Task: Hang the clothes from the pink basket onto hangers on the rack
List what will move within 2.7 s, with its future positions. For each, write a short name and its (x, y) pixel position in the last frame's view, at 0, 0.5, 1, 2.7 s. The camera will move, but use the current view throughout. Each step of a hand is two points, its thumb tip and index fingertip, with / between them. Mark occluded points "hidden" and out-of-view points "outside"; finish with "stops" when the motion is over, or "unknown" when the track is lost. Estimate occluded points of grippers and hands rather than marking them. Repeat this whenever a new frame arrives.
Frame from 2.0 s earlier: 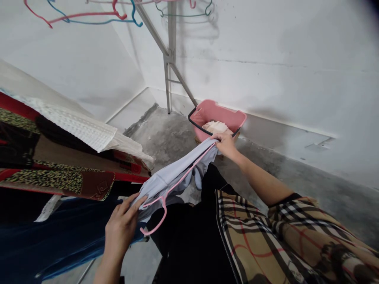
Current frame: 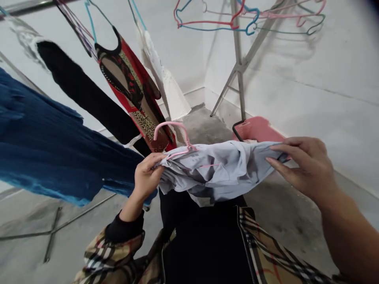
light gray long-sleeved shirt: (216, 170) (236, 173) (242, 169) hidden
light pink hanger: (194, 154) (222, 151) (234, 143) hidden
left hand: (162, 163)/(169, 159) (179, 154)/(179, 142) (196, 149)/(192, 146) (176, 184)/(176, 179)
right hand: (265, 156)/(266, 147) (299, 177)/(290, 172) (312, 184)/(305, 177) unknown

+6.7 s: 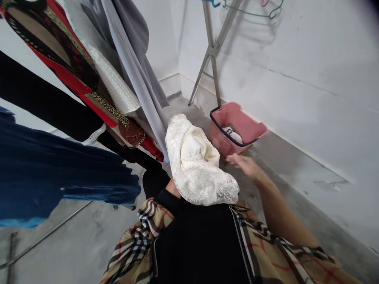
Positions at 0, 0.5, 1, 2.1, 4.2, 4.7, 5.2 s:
cream lace top: hidden (202, 158) hidden (213, 183) (180, 173) (180, 167) (184, 160)
coral red hanger: hidden hidden hidden hidden hidden (228, 84) (220, 115)
right hand: (233, 156)/(228, 159) (231, 140)/(222, 139) unknown

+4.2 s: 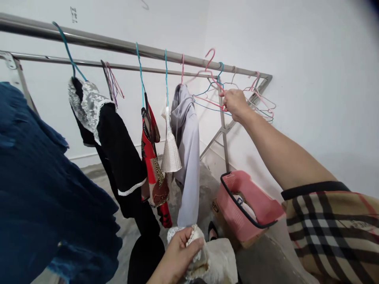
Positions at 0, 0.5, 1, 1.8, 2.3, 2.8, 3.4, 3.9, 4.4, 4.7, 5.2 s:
cream lace top: (204, 256) (198, 248) (188, 242) (191, 248) (186, 258) (193, 249) (195, 246) (212, 258) (260, 210) (249, 201) (247, 165)
coral red hanger: hidden (244, 162) (239, 187) (230, 229) (240, 226) (217, 229) (210, 227) (214, 228) (256, 153) (229, 150) (227, 109)
left hand: (207, 237)/(198, 246) (199, 219)/(199, 219) (197, 211)/(196, 204) (205, 227)/(208, 220) (207, 234)/(214, 225) (192, 235)/(198, 226) (185, 233)/(188, 226) (189, 228)/(189, 216) (154, 247)/(151, 236) (152, 249)/(151, 240) (153, 249)/(153, 240)

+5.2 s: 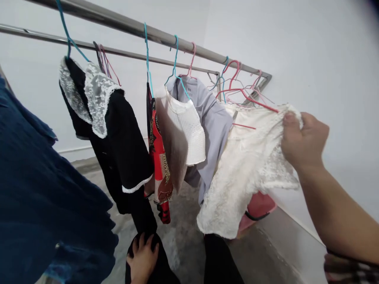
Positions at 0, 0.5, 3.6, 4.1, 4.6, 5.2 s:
cream lace top: (246, 162) (228, 141) (225, 111) stops
coral red hanger: (240, 104) (223, 82) hidden hidden hidden hidden
white top with blue trim: (237, 204) (237, 204) (237, 204) (239, 197) (243, 188) (208, 180)
left hand: (153, 244)/(153, 235) (152, 244)/(152, 236) (158, 237)/(155, 232) unknown
right hand: (288, 115)/(294, 132) (245, 91)/(252, 99) (234, 193)/(234, 193) unknown

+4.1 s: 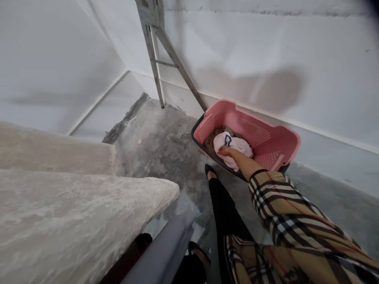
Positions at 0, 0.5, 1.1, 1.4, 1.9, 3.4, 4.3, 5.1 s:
white top with blue trim: (241, 155) (258, 164) hidden hidden hidden hidden hidden hidden

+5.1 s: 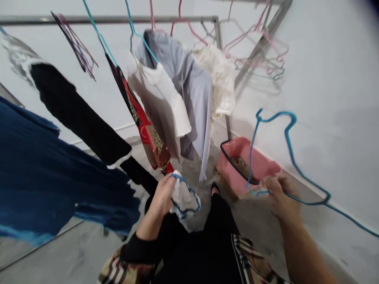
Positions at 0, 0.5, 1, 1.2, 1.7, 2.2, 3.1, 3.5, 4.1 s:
white top with blue trim: (185, 199) (189, 195) (194, 199) (199, 205) (194, 208) (192, 204) (203, 201) (201, 197) (230, 193)
blue hanger: (290, 170) (244, 219) (228, 204) (220, 201) (219, 187) (225, 184) (201, 187) (199, 183) (217, 172)
left hand: (181, 174)/(178, 179) (181, 174)/(181, 178) (190, 182)/(192, 178) (203, 192)/(206, 185) (198, 191)/(200, 183) (195, 191)/(198, 183) (175, 193)/(179, 185) (174, 190)/(175, 183) (186, 185)/(186, 175)
right hand: (270, 177)/(271, 180) (265, 218)/(257, 217) (241, 206)/(237, 206) (226, 200)/(222, 200) (227, 195)/(228, 190) (219, 194)/(217, 196) (238, 183)/(236, 183) (242, 194)/(239, 191) (270, 186)/(264, 187)

